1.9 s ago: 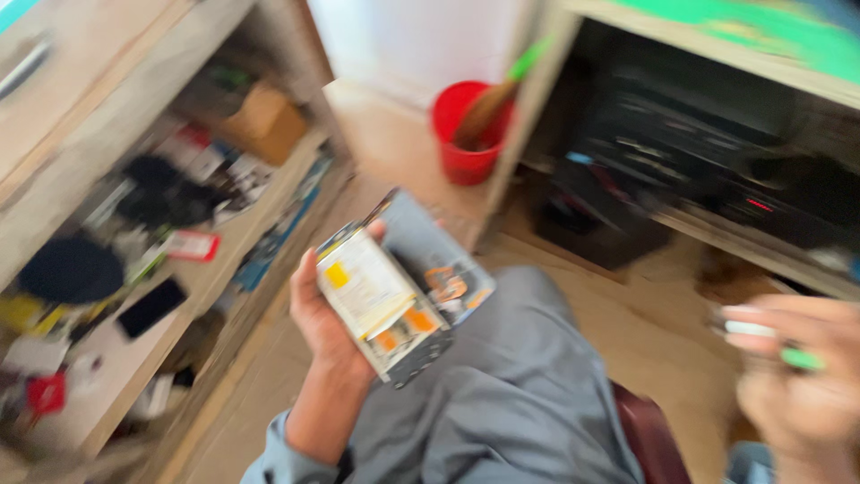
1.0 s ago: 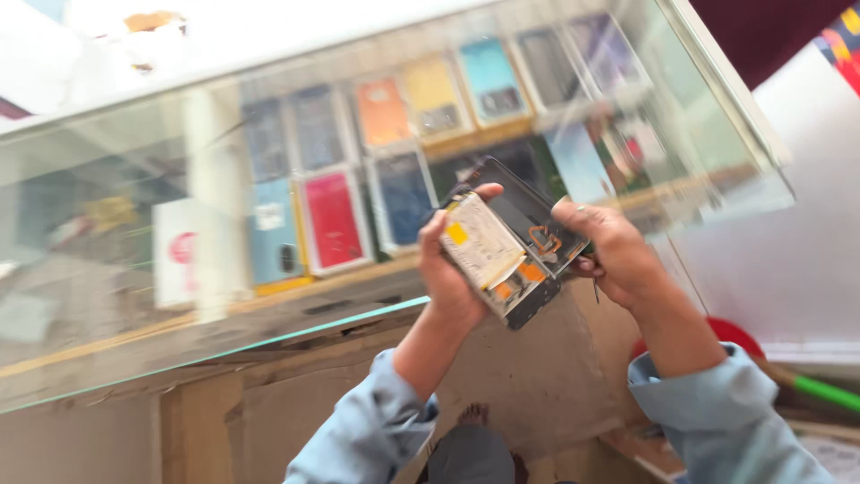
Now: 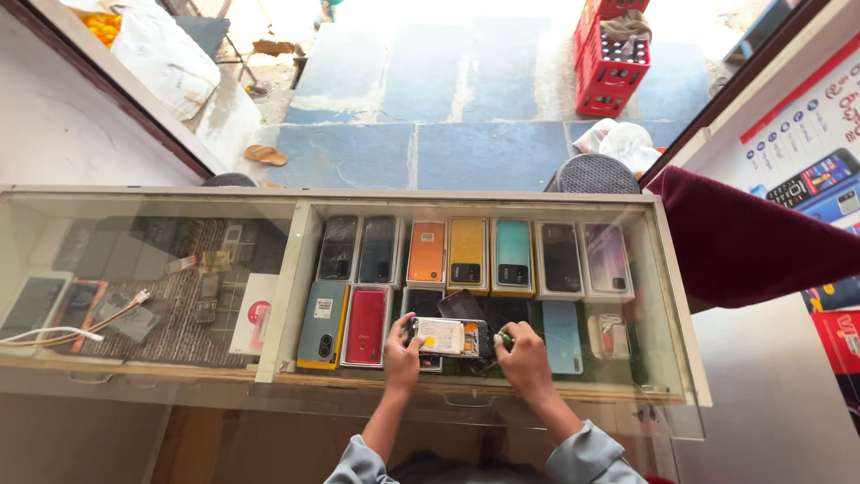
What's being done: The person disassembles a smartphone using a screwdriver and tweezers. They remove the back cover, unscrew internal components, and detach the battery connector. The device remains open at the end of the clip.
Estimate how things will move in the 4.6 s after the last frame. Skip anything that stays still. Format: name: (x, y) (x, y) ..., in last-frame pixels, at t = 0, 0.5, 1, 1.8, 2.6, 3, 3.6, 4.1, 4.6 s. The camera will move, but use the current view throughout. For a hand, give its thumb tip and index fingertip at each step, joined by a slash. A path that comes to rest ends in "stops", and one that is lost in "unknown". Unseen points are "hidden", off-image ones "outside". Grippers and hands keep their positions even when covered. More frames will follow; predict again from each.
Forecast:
opened smartphone body: (446, 336) (433, 344) (394, 346) (195, 248) stops
white phone battery with yellow sticker: (439, 336) (422, 345) (386, 349) (179, 254) stops
green and white screwdriver: (505, 337) (488, 318) (433, 306) (335, 258) (282, 220) (284, 210) (278, 221) (277, 214) (273, 187)
left hand: (422, 338)/(415, 316) (413, 361)/(399, 308) (400, 319)/(400, 310) (315, 262)/(323, 254) (256, 223)/(256, 208) (244, 215)/(251, 215) (259, 219)/(254, 211) (252, 218)/(243, 203) (259, 212)/(206, 178)
right hand: (497, 336)/(504, 337) (489, 327)/(487, 317) (420, 322)/(433, 313) (319, 267)/(323, 258) (277, 225)/(263, 214) (277, 221)/(262, 207) (278, 233)/(262, 216) (273, 224)/(263, 207) (285, 196)/(262, 156)

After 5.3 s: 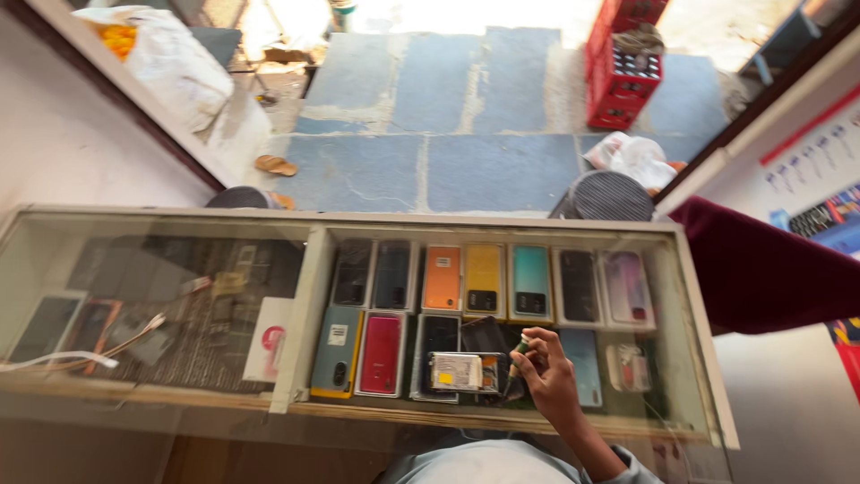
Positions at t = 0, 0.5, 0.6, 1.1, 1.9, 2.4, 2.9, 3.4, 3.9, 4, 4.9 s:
white phone battery with yellow sticker: (456, 371) (456, 371) (456, 371) (456, 371) (456, 371) (456, 371) (456, 371) (468, 369) (473, 377) (479, 379) (523, 329)
dark phone back cover: (489, 346) (489, 346) (489, 346) (489, 346) (489, 346) (471, 314) (502, 329) (513, 327) stops
green and white screwdriver: (521, 348) (536, 361) (535, 362) (534, 371) (538, 345) (547, 334) (569, 337) (538, 372) (514, 380) (515, 377) (550, 358)
right hand: (515, 356)/(525, 333) (526, 359)/(531, 344) (520, 370)/(534, 353) (517, 390)/(535, 366) (534, 345)/(533, 335) (542, 331)/(539, 323) (558, 333)/(560, 324) (522, 370)/(531, 362) (489, 379)/(500, 366) (493, 378)/(500, 368) (527, 354)/(542, 334)

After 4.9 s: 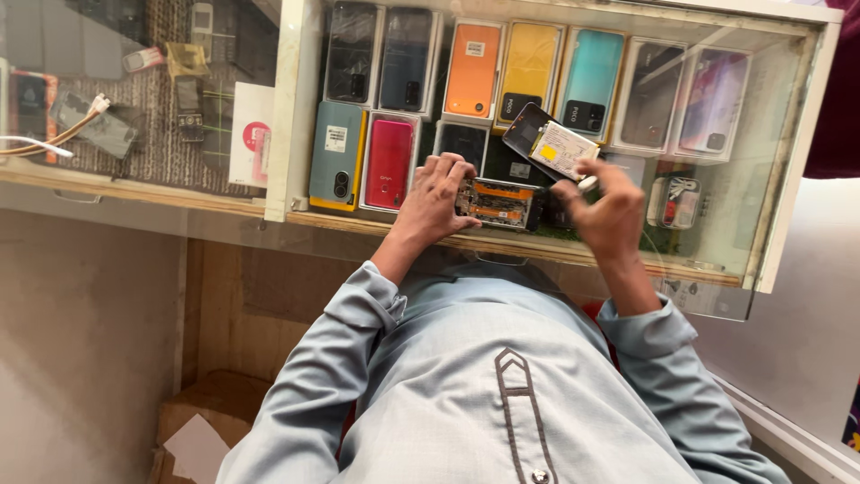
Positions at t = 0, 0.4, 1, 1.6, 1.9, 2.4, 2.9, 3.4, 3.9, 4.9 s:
opened smartphone body: (497, 206) (499, 208) (479, 223) (492, 243) (495, 244) (495, 248) (493, 247) (500, 245) (504, 240) (513, 222)
green and white screwdriver: (587, 187) (564, 197) (601, 213) (589, 188) (576, 192) (566, 199) (553, 199) (566, 197) (567, 194) (571, 188)
left hand: (478, 225)/(472, 173) (486, 224)/(474, 148) (410, 152)/(504, 140) (447, 160)/(522, 169) (454, 165)/(519, 173) (467, 171)/(518, 177) (487, 183)/(518, 185) (487, 174)/(517, 178) (488, 167)/(517, 177) (488, 151)/(520, 164)
right hand: (559, 180)/(584, 157) (534, 198)/(536, 195) (600, 182)/(617, 152) (624, 180)/(646, 181) (593, 192)/(605, 183) (572, 195)/(579, 192) (554, 199)/(564, 195) (565, 191)/(564, 184) (564, 191)/(569, 174) (563, 197)/(570, 184)

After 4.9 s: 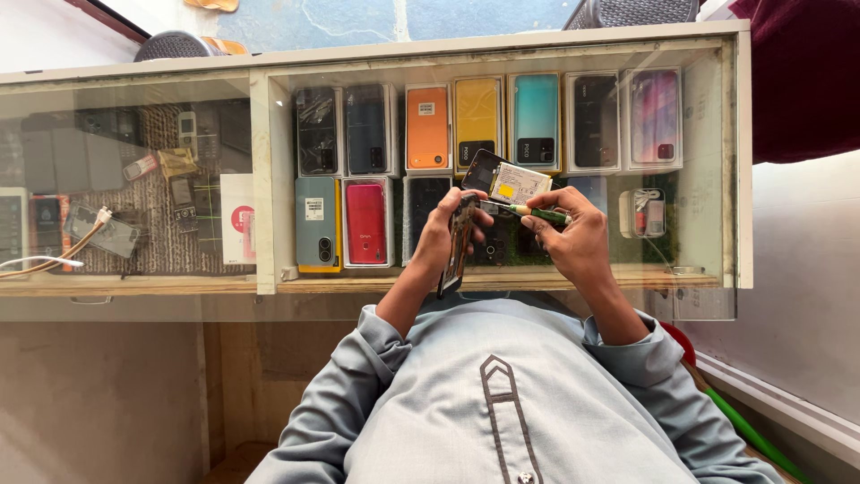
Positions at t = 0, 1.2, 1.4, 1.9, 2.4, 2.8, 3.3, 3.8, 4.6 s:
opened smartphone body: (457, 246) (462, 237) (462, 238) (457, 252) (454, 260) (449, 260) stops
green and white screwdriver: (531, 211) (520, 207) (520, 207) (518, 215) (511, 220) (502, 222) (504, 221) stops
left hand: (452, 190)/(484, 197) (446, 175)/(489, 182) (451, 179)/(486, 186) (459, 198)/(483, 206) (453, 202)/(479, 214) stops
right hand: (525, 220)/(529, 208) (511, 205)/(511, 200) (511, 207)/(511, 201) (509, 208)/(512, 208) (499, 220)/(508, 217) (497, 222)/(504, 219) (502, 220)/(506, 206) (504, 215)/(503, 205) (504, 216)/(506, 212)

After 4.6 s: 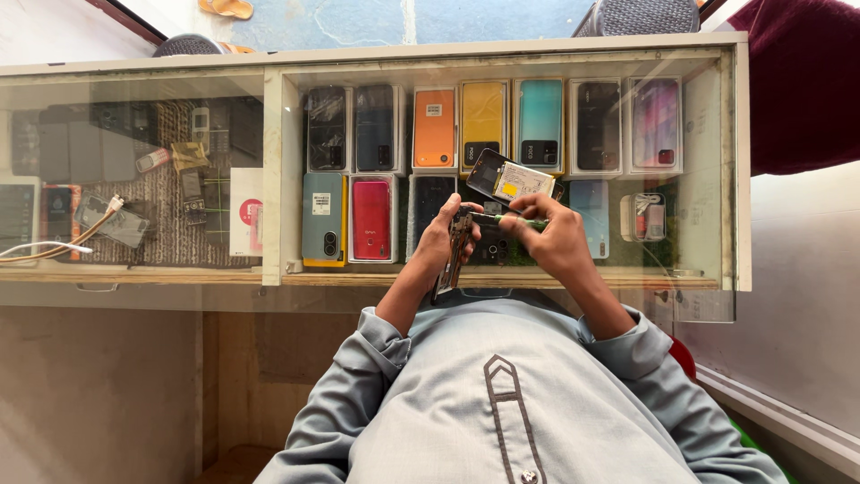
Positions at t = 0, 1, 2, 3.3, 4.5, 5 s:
opened smartphone body: (451, 255) (476, 216) (467, 241) stops
green and white screwdriver: (513, 219) (557, 209) (525, 209) stops
left hand: (453, 197)/(481, 213) (450, 156)/(502, 172) (468, 182)/(491, 201) (464, 185)/(489, 211) stops
right hand: (509, 218)/(511, 214) (546, 208)/(554, 200) (513, 208)/(521, 202) stops

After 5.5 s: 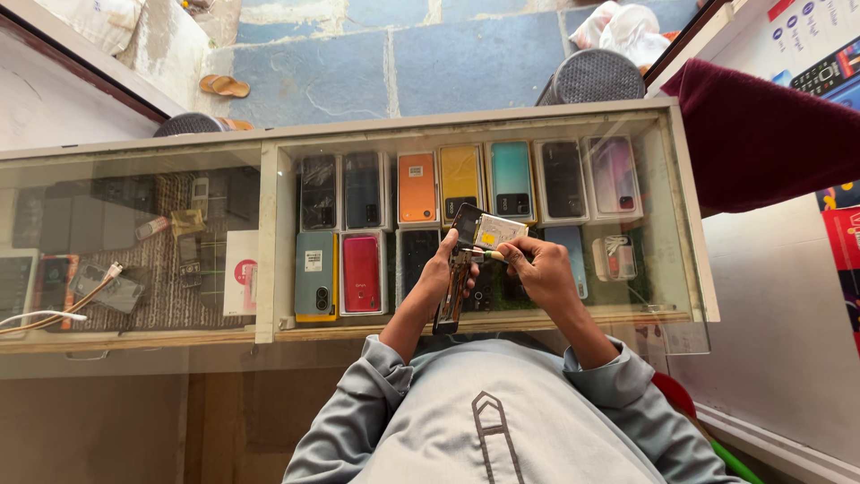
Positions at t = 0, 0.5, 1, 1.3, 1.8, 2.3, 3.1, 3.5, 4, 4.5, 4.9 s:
opened smartphone body: (451, 290) (456, 295) (455, 278) (458, 265) (466, 280) (463, 283) (453, 292) stops
green and white screwdriver: (500, 255) (502, 258) (515, 261) (533, 261) (507, 249) stops
left hand: (452, 232)/(478, 258) (454, 233)/(484, 257) (427, 223)/(476, 240) (429, 213)/(474, 228) (446, 220)/(492, 233) (449, 225)/(488, 238) (458, 237)/(477, 249) stops
right hand: (496, 254)/(502, 245) (502, 255)/(506, 248) (508, 266)/(515, 256) (525, 259)/(533, 254) (498, 249)/(503, 243) (497, 251)/(501, 244) (495, 253)/(501, 248) (499, 250)/(505, 245) stops

